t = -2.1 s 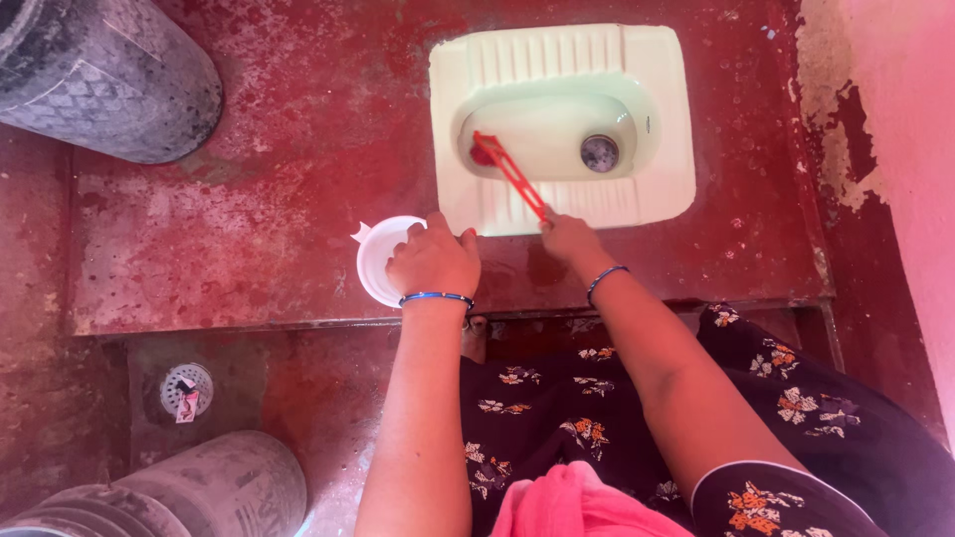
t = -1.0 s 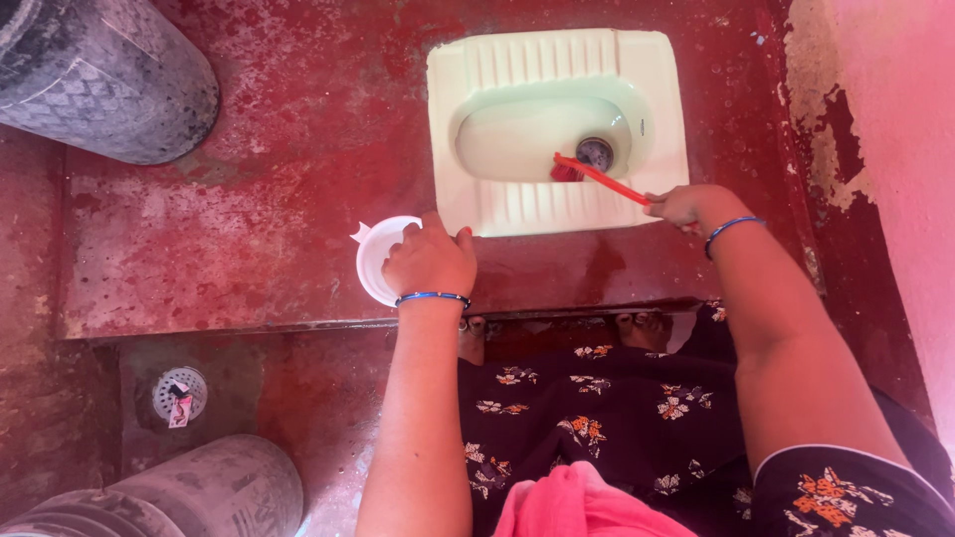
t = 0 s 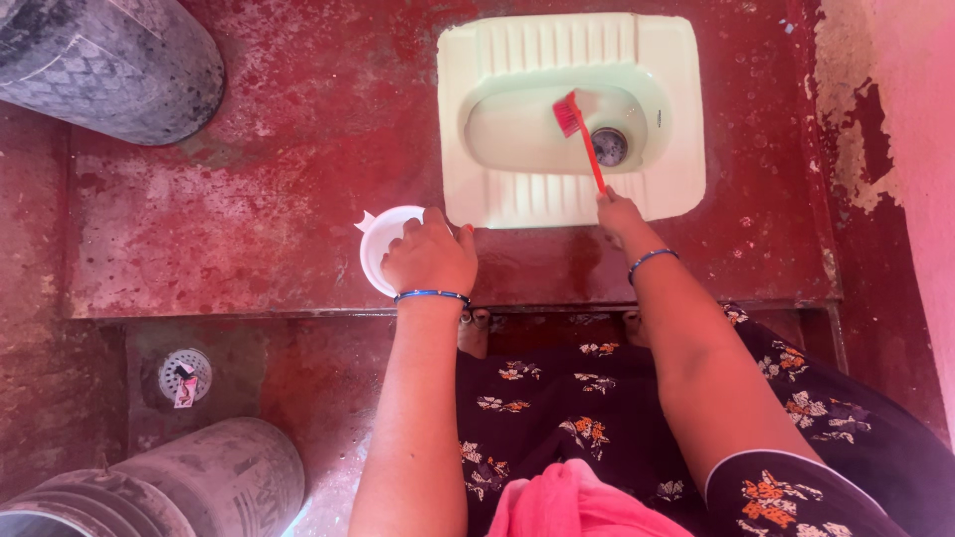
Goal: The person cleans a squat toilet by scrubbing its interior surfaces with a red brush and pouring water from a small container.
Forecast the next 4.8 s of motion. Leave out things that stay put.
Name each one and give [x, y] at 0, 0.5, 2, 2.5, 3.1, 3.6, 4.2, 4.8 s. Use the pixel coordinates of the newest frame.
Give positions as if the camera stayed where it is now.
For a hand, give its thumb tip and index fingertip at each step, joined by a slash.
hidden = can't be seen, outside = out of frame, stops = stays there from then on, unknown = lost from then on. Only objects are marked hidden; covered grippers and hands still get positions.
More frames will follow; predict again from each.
red toilet brush: [588, 146] [499, 173] [528, 96] [698, 81] [518, 91] [704, 162] [645, 242] [619, 251]
left hand: [467, 231]/[434, 230] [473, 229]/[439, 225] [463, 238]/[429, 233] [462, 241]/[427, 234] [462, 238]/[427, 231] [467, 233]/[432, 225] [491, 229]/[455, 217] [521, 225]/[484, 210]
right hand: [598, 194]/[605, 186] [523, 210]/[534, 190] [563, 182]/[557, 142] [671, 170]/[703, 129] [573, 171]/[558, 129] [699, 257]/[720, 210] [609, 335]/[649, 287] [647, 361]/[632, 308]

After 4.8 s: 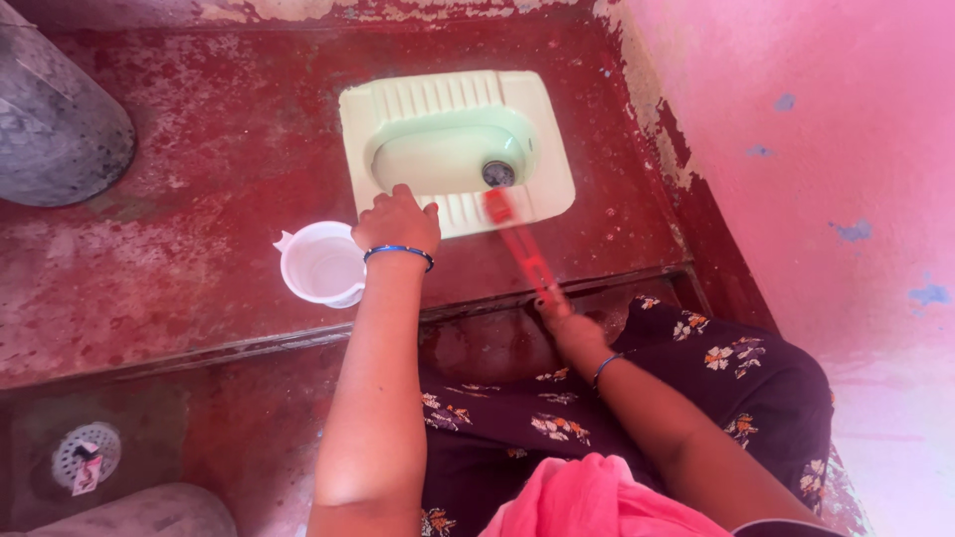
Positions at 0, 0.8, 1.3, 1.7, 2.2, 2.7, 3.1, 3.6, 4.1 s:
red toilet brush: [522, 248] [449, 257] [592, 240] [552, 208] [503, 146] [545, 163] [536, 140] [550, 143] [539, 136]
left hand: [432, 209]/[400, 203] [389, 219]/[353, 218] [408, 216]/[376, 215] [409, 215]/[377, 214] [412, 219]/[382, 216] [415, 220]/[385, 219] stops
right hand: [564, 338]/[543, 294] [515, 325]/[495, 286] [543, 321]/[596, 289] [541, 308]/[570, 260] [511, 218]/[518, 174] [582, 215]/[571, 183] [577, 164]/[566, 147] [580, 167]/[588, 159] [567, 156]/[566, 153]

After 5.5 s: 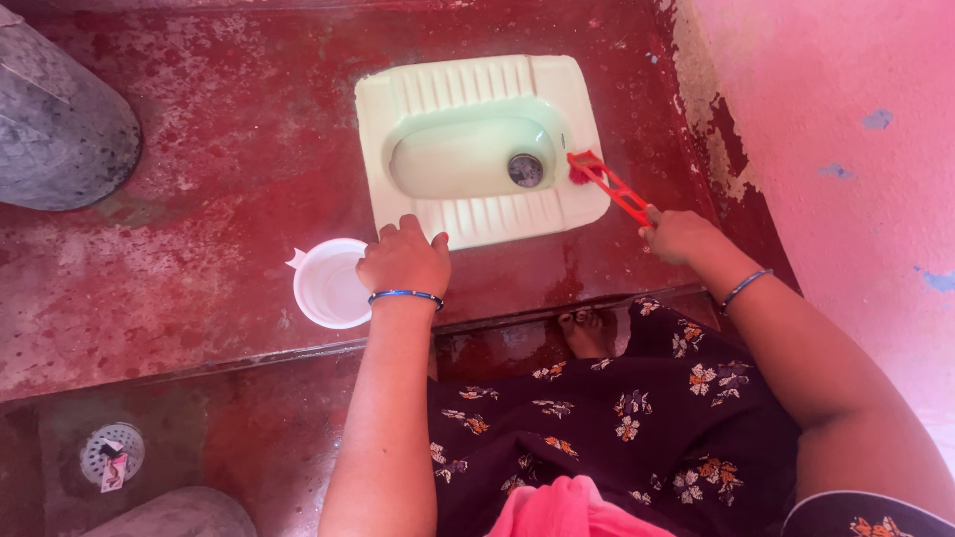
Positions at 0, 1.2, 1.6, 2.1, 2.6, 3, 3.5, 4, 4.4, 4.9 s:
red toilet brush: [612, 188] [606, 134] [596, 127] [389, 176] [439, 224] [433, 214] [560, 225] [484, 282] [634, 258] [486, 305]
left hand: [442, 240]/[408, 237] [429, 246]/[396, 242] [419, 246]/[386, 244] [411, 246]/[380, 248] [408, 250]/[374, 248] [408, 245]/[373, 246] [411, 245]/[372, 242] [415, 254]/[374, 249] [416, 256]/[382, 255] [415, 260]/[380, 255]
right hand: [643, 229]/[651, 202] [610, 190]/[627, 165] [576, 201]/[602, 169] [445, 247]/[430, 213] [493, 310]/[484, 267] [465, 289]/[462, 238] [576, 313]/[585, 260] [547, 361]/[528, 308] [607, 335]/[635, 284] [546, 377]/[529, 326]

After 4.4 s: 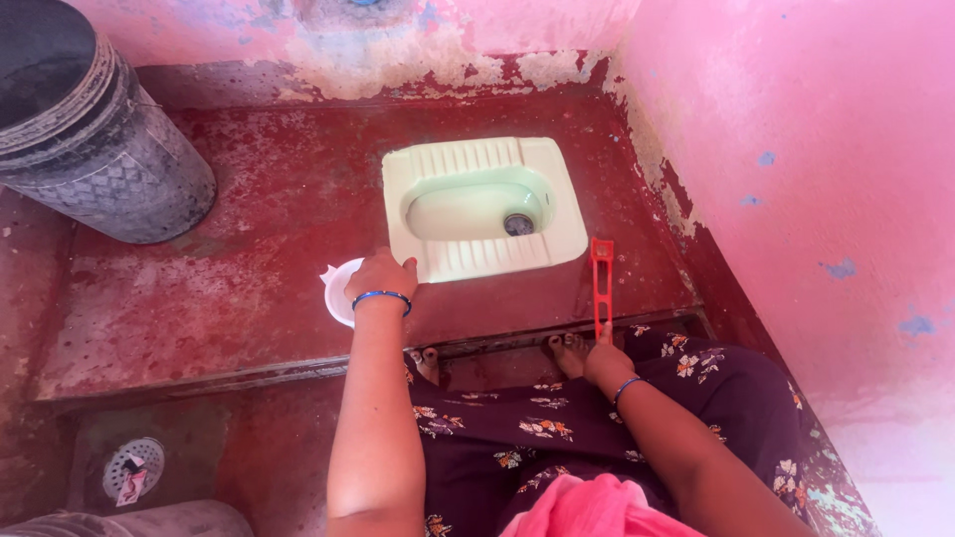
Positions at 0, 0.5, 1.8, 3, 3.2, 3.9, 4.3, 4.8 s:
red toilet brush: [603, 291] [473, 324] [588, 155] [598, 226] [601, 228] [641, 188] [624, 192] [605, 198]
small white plastic mug: [346, 292] [346, 292] [358, 290] [458, 319] [507, 280] [480, 291] [487, 324] [407, 343]
left hand: [412, 261]/[385, 262] [411, 266]/[384, 263] [379, 332]/[356, 323] [467, 330]/[458, 324] [512, 287]/[507, 280] [493, 304]/[483, 299] [500, 332]/[489, 329] [424, 340]/[416, 338]
right hand: [582, 360]/[605, 314] [524, 391]/[510, 345] [583, 206]/[568, 211] [624, 266]/[626, 271] [629, 269]/[628, 274] [645, 239]/[645, 256] [634, 243]/[638, 261] [621, 248]/[624, 262]

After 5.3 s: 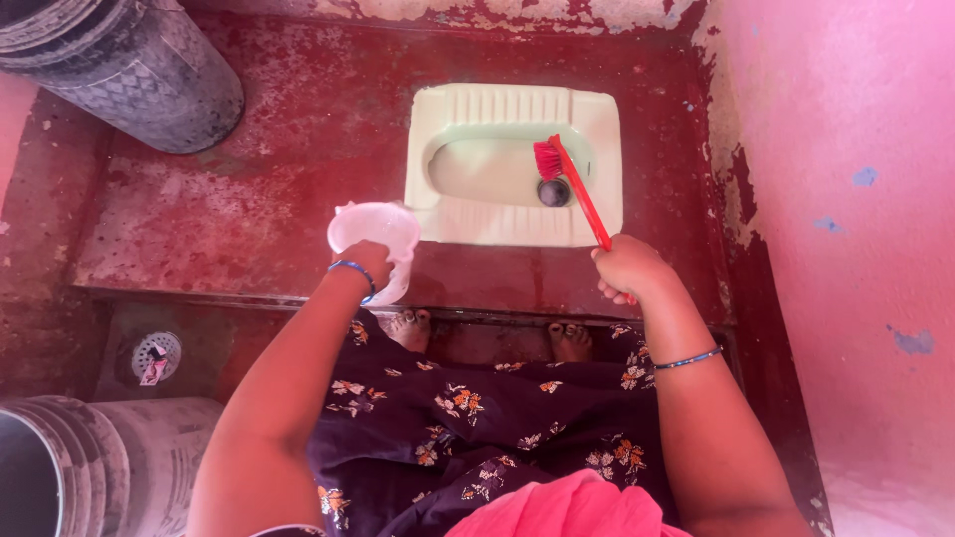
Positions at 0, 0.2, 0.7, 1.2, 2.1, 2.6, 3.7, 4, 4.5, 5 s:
red toilet brush: [579, 192] [575, 197] [577, 198] [607, 187] [648, 187] [634, 188] [650, 174] [661, 167] [644, 175] [609, 180]
small white plastic mug: [375, 248] [361, 273] [376, 191] [393, 133] [402, 119] [365, 249] [438, 204] [486, 127] [379, 288] [352, 210]
left hand: [393, 265]/[383, 263] [379, 287]/[367, 283] [406, 190]/[400, 175] [407, 154]/[393, 146] [424, 137]/[404, 133] [391, 218]/[376, 205] [491, 205]/[474, 191] [482, 175]/[467, 159] [407, 280]/[395, 263] [357, 237]/[345, 222]
right hand: [596, 252]/[602, 268] [590, 253]/[598, 273] [590, 257]/[598, 277] [616, 246]/[623, 271] [647, 246]/[651, 271] [636, 245]/[643, 272] [648, 234]/[656, 242] [657, 230]/[668, 232] [644, 232]/[651, 240] [615, 231]/[621, 237]

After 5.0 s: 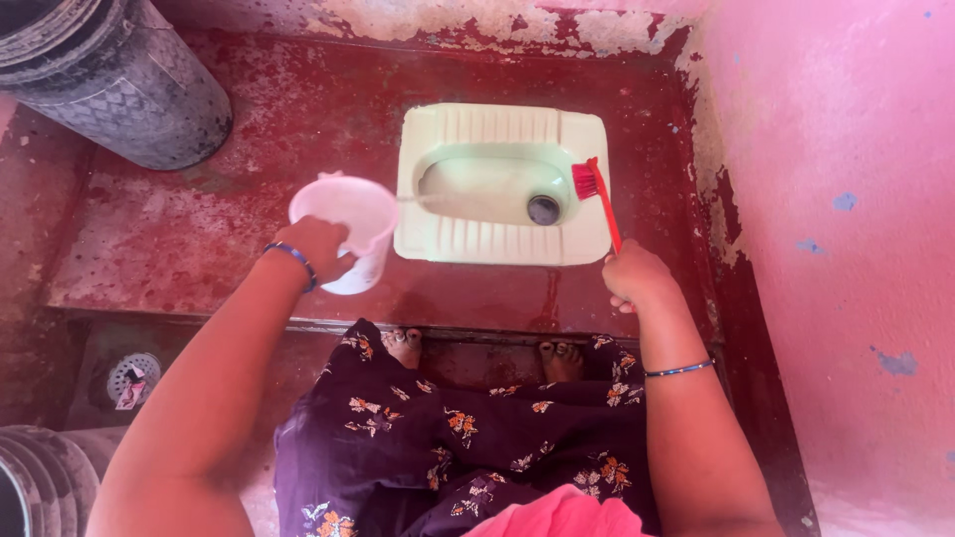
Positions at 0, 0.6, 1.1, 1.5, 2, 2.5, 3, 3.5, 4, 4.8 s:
red toilet brush: [606, 206] [589, 219] [579, 215] [568, 221] [591, 222] [547, 208] [540, 214] stops
small white plastic mug: [346, 228] [305, 291] [304, 295] [278, 288] stops
left hand: [352, 257]/[339, 242] [324, 310]/[310, 308] [354, 291]/[336, 281] [395, 230]/[368, 205] [365, 213]/[318, 171] [341, 206]/[280, 162] [333, 210]/[280, 170] [335, 212]/[284, 173] [338, 220]/[290, 181] [334, 223]/[301, 203]
right hand: [612, 257]/[617, 262] [603, 267]/[610, 272] [591, 263]/[596, 262] [579, 267]/[590, 261] [595, 271]/[616, 261] [560, 261]/[579, 246] [553, 264]/[570, 257] [552, 265]/[569, 260] [552, 260]/[566, 251] [556, 257]/[566, 245]

